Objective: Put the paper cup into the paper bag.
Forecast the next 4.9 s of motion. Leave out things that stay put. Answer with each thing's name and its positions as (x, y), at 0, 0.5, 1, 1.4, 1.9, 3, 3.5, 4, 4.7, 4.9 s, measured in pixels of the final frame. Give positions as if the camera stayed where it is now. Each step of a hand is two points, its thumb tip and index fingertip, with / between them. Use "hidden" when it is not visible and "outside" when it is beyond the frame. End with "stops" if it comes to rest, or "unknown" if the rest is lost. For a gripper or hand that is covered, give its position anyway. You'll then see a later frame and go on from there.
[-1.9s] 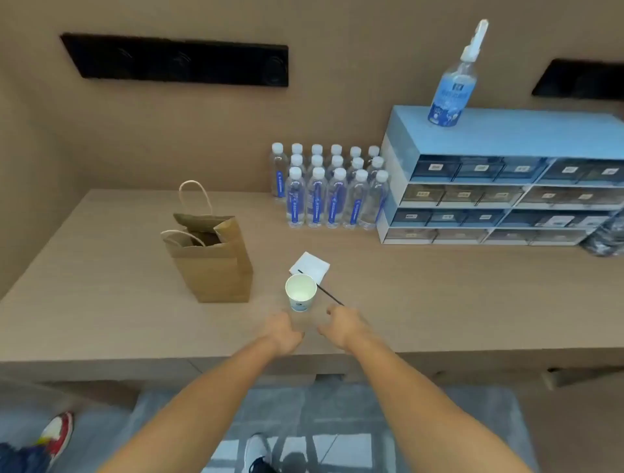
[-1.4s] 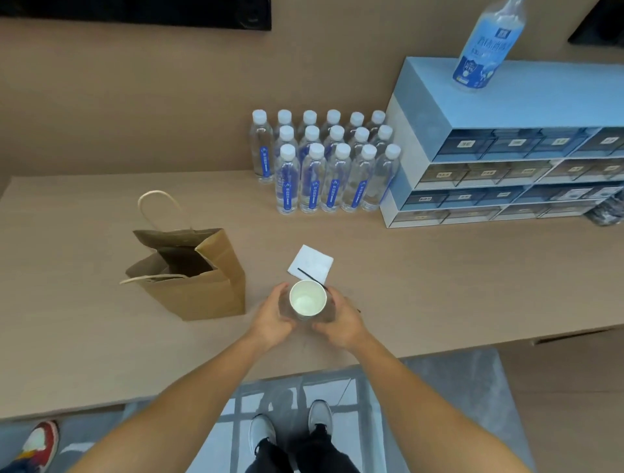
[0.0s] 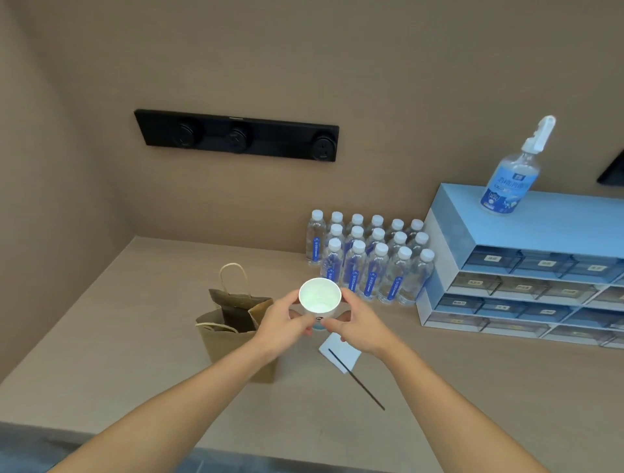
white and blue paper cup: (320, 299) (268, 271) (228, 296) (230, 290) (232, 290) hidden hidden hidden (256, 347) (256, 347)
brown paper bag with handles: (238, 336) (238, 336) (238, 336) (238, 345) (242, 346) (259, 342) (258, 343) (258, 343) (267, 343) (267, 343)
left hand: (316, 320)/(314, 291) (260, 289)/(270, 266) (191, 310)/(222, 303) (199, 319)/(213, 310) (208, 318)/(210, 313) (229, 341)/(222, 340) (227, 344)/(222, 341) (229, 344)/(224, 341) (214, 320)/(217, 321) (223, 358)/(214, 344)
right hand: (321, 321)/(324, 291) (265, 290)/(268, 241) (225, 316)/(226, 274) (227, 308)/(230, 271) (228, 307)/(236, 272) (253, 335)/(252, 332) (250, 348)/(250, 346) (247, 350)/(248, 348) (281, 287)/(283, 298) (306, 294)/(313, 321)

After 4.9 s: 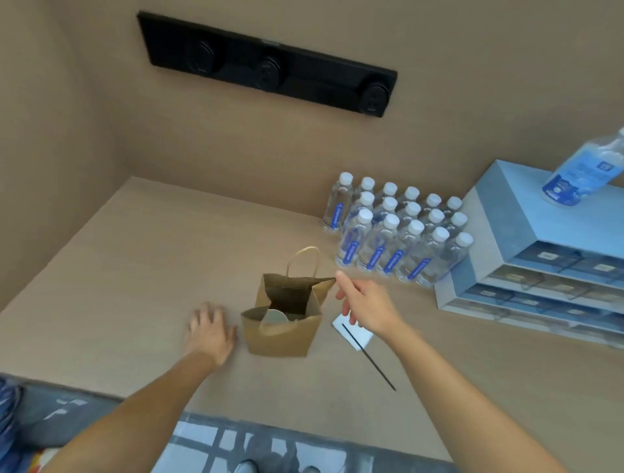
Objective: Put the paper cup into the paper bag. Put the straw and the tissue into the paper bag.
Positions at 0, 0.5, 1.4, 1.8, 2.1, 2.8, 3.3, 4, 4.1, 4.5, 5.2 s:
thin black straw: (369, 357) (369, 357) (352, 331) (349, 337) (346, 260) hidden hidden hidden hidden hidden hidden
white folded tissue: (353, 331) (353, 331) (353, 331) (353, 331) (353, 331) (353, 331) (353, 328) (353, 325) (353, 327) (346, 327) (303, 272)
left hand: (231, 324)/(220, 308) (240, 331)/(221, 307) (243, 328)/(221, 314) stops
right hand: (338, 273)/(340, 302) (326, 276)/(319, 298) (364, 339)/(362, 344) (349, 324)/(354, 327) (358, 263)/(364, 253) (300, 278)/(298, 273) (298, 277)/(296, 277) (366, 317)/(366, 307) (363, 326)/(366, 313) (359, 331)/(356, 328) (307, 285)/(302, 277)

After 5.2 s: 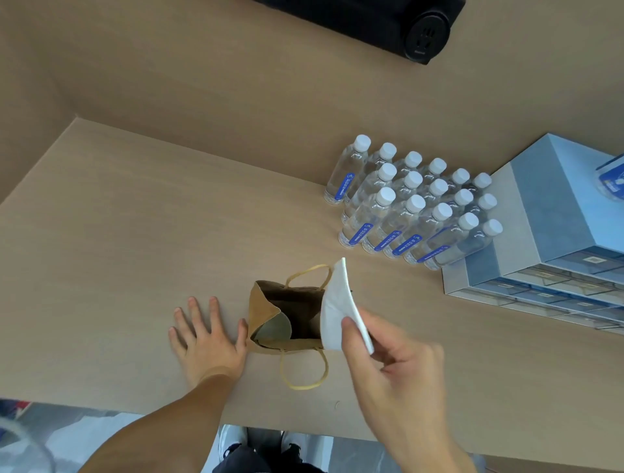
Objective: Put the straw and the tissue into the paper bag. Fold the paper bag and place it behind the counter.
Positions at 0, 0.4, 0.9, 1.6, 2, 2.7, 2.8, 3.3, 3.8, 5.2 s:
brown paper bag with handles: (289, 317) (289, 317) (289, 317) (289, 317) (289, 317) (291, 334) (293, 332) (293, 328) (288, 329) (289, 323)
white folded tissue: (341, 308) (296, 303) hidden hidden (298, 327) hidden hidden hidden hidden hidden
left hand: (241, 324)/(211, 300) (238, 321)/(211, 303) (238, 320)/(209, 300) (237, 331)/(210, 302) (237, 330)/(211, 302) (270, 351)/(278, 317) (268, 340)/(278, 317) (237, 314)/(271, 322) (271, 318)/(274, 311) (275, 322)/(276, 303)
right hand: (346, 325)/(336, 309) (319, 332)/(311, 336) (294, 326)/(292, 317) (287, 318)/(284, 309) (420, 330)/(416, 336) (315, 350)/(308, 331) (316, 344)/(308, 327) (340, 322)/(320, 326) (307, 319)/(311, 324) (313, 326)/(315, 326)

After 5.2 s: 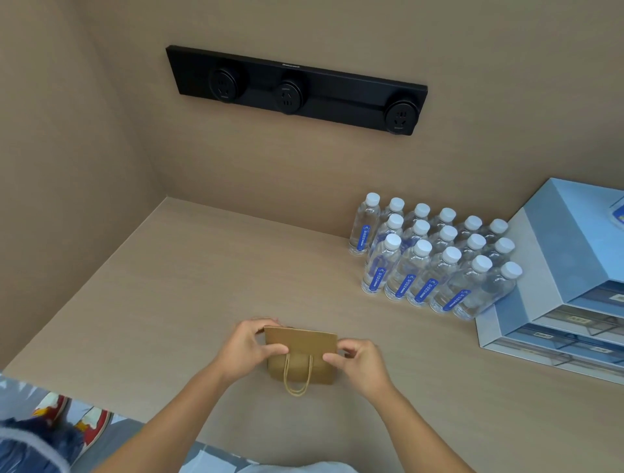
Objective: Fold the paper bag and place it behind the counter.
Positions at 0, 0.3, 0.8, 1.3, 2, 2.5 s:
brown paper bag with handles: (301, 355) (303, 351) (303, 339) (290, 231) (294, 223) (288, 223)
left hand: (288, 352)/(289, 333) (294, 353)/(292, 330) (293, 336)/(293, 318) (279, 217)/(279, 200) (285, 215)/(285, 206) (277, 216)/(274, 207)
right hand: (323, 360)/(325, 360) (314, 369)/(314, 345) (308, 342)/(306, 341) (293, 221)/(293, 224) (297, 206)/(300, 214) (291, 220)/(296, 214)

